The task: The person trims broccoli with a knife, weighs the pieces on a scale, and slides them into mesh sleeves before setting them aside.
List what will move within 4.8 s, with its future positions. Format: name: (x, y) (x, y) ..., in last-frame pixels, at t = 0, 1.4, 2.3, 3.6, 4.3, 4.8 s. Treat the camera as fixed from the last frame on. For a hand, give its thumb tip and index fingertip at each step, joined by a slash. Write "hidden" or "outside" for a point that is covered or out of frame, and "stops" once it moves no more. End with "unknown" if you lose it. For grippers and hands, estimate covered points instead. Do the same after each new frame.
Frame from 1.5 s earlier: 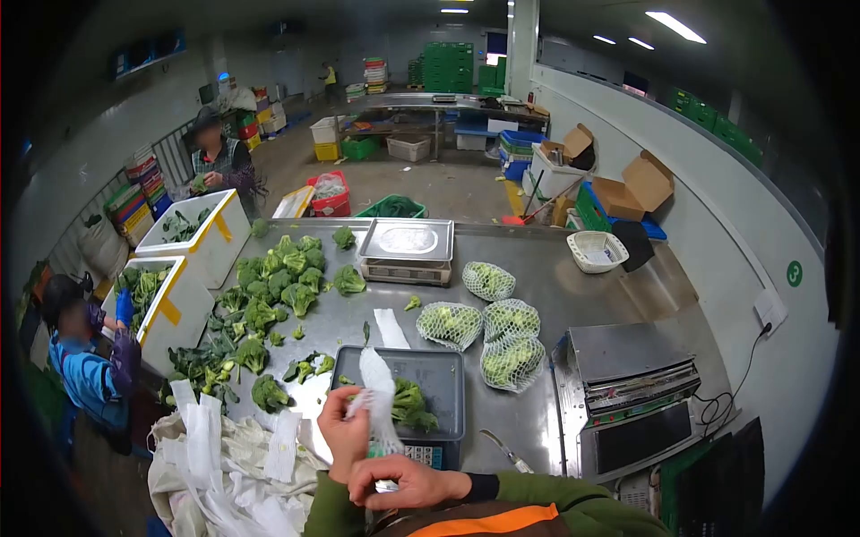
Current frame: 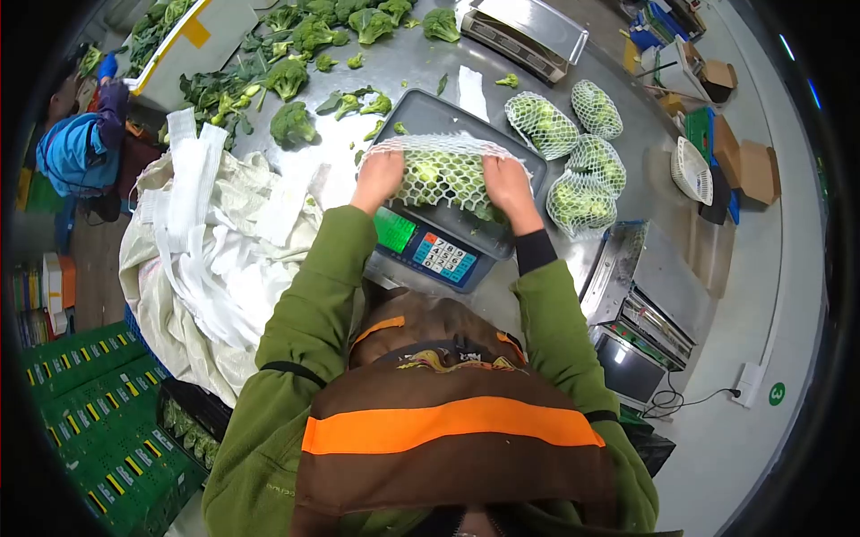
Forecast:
white foam mesh sleeve: (441, 168) (601, 144) (644, 181) stops
broccoli portion: (442, 180) (591, 146) (644, 188) stops
broccoli head: (293, 125) (293, 125) (293, 125) (422, 120) (453, 153) (478, 145)
broccoli head: (285, 78) (285, 78) (285, 78) (285, 78) (292, 72) (330, 81)
left hand: (396, 162)/(393, 159) (604, 120)/(581, 104) (379, 75)/(355, 54) (399, 129)/(393, 97) (297, 82)/(284, 62) (301, 75)/(322, 76)
right hand: (486, 160)/(488, 169) (637, 147)/(636, 150) (640, 192)/(638, 199) (445, 149)/(454, 118) (450, 177)/(458, 143) (482, 156)/(496, 130)

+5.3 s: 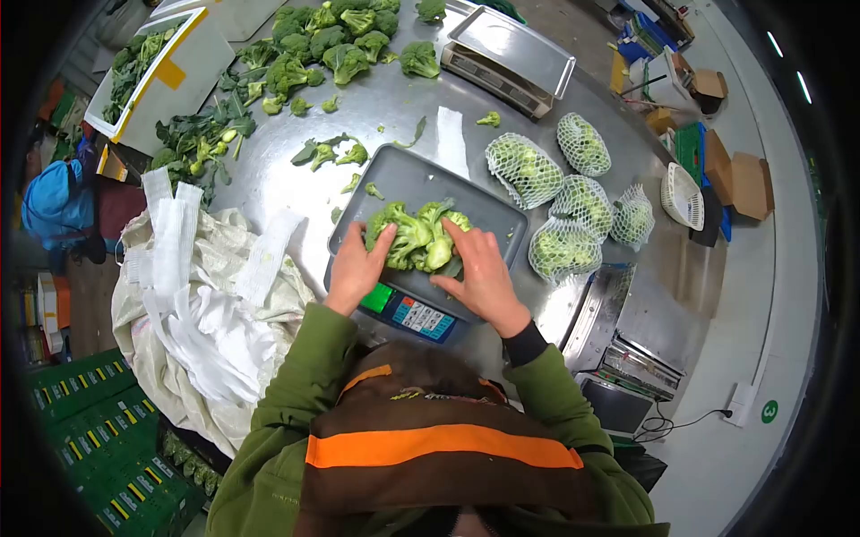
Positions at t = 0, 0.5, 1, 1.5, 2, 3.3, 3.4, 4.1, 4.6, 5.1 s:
broccoli head: (442, 236) (441, 235) (441, 235) (441, 235) (441, 235) (441, 235) (441, 235) (441, 235) (448, 282) (509, 266)
broccoli head: (398, 236) (395, 236) (395, 236) (395, 236) (395, 236) (395, 236) (395, 236) (395, 236) (401, 277) (461, 246)
white foam mesh sleeve: (451, 141) (451, 141) (469, 154) (519, 220) (462, 281) (492, 292) (495, 301) (420, 215) (424, 270) (475, 249)
left hand: (391, 229)/(363, 229) (349, 228)/(333, 212) (523, 292)/(473, 188) (534, 348)/(507, 266) (437, 282)/(454, 260) (526, 359)/(536, 339) (529, 376)/(535, 342) (372, 208)/(370, 203) (390, 221)/(398, 227) (459, 237)/(446, 205)
right hand: (441, 274)/(449, 228) (458, 175)/(472, 162) (473, 257)/(487, 211) (513, 311)/(516, 305) (523, 357)/(514, 346) (475, 337)/(475, 313) (481, 334)/(477, 312) (467, 227)/(467, 223) (460, 237)/(453, 243) (513, 268)/(518, 231)

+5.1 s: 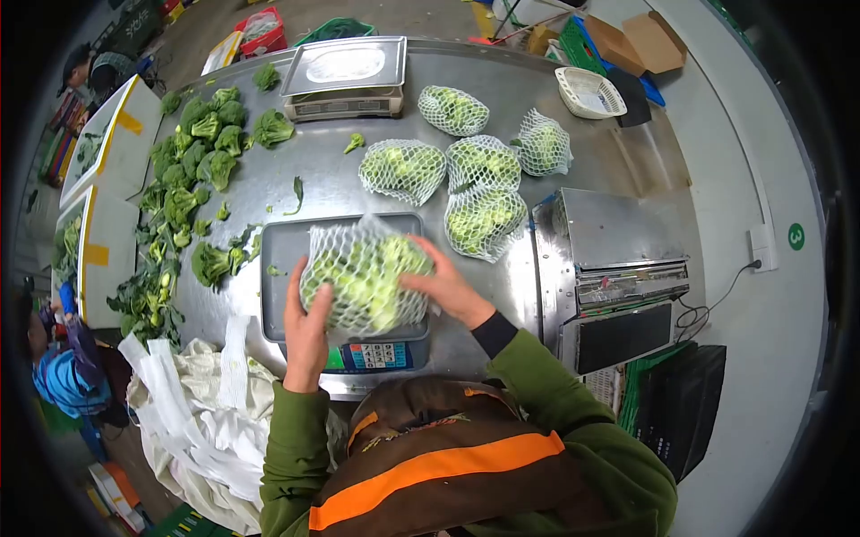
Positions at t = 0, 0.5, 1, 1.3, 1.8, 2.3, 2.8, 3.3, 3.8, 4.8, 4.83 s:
broccoli head: (395, 279) (512, 154) hidden hidden hidden hidden hidden hidden hidden hidden hidden
broccoli head: (336, 289) (471, 153) hidden hidden hidden hidden hidden hidden hidden hidden hidden
white foam mesh sleeve: (364, 279) (490, 155) (512, 125) (510, 116) stops
broccoli head: (211, 263) (211, 263) (211, 263) (211, 263) (201, 257) (270, 252) (331, 260) (358, 267) (355, 268) stops
left hand: (324, 284)/(311, 259) (481, 157)/(448, 138) (506, 141)/(483, 117) (331, 166)/(313, 152) (198, 259)/(189, 262) (255, 273)/(253, 235) (279, 258)/(308, 248) (294, 265)/(302, 251) (317, 281)/(319, 261) (321, 290)/(325, 274) (320, 291)/(324, 275)
right hand: (398, 279)/(398, 238) (519, 144)/(529, 137) (522, 113)/(527, 95) (530, 115)/(539, 98) (494, 167)/(491, 159) (350, 245)/(340, 232) (346, 270)/(340, 238) (382, 248)/(359, 259) (388, 261)/(362, 278) (386, 265)/(376, 289) (385, 266)/(376, 288)

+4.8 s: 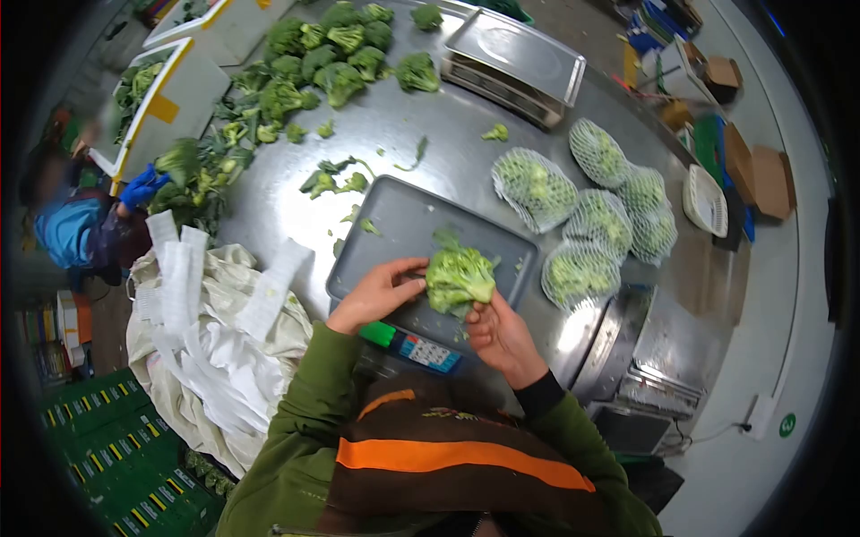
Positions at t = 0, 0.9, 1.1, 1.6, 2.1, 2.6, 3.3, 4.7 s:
broccoli head: (460, 278) (459, 279) (459, 279) (459, 279) (459, 279) (459, 279) (473, 271) (459, 325)
leafy broccoli head: hidden (273, 140) (287, 134) (330, 220) (345, 328) (345, 329) (377, 286) (387, 318)
left hand: (421, 280)/(427, 261) (283, 144)/(250, 156) (279, 149)/(273, 152) (285, 224)/(335, 196) (354, 331)/(330, 246) (366, 324)/(326, 261) (380, 293)/(358, 274) (254, 310)/(235, 309)
right hand: (494, 286)/(478, 305) (530, 272)/(524, 290) (526, 276)/(518, 293) (521, 294)/(514, 310) (502, 317)/(495, 333) (497, 320)/(490, 337) (462, 280)/(506, 247) (497, 325)/(511, 289)

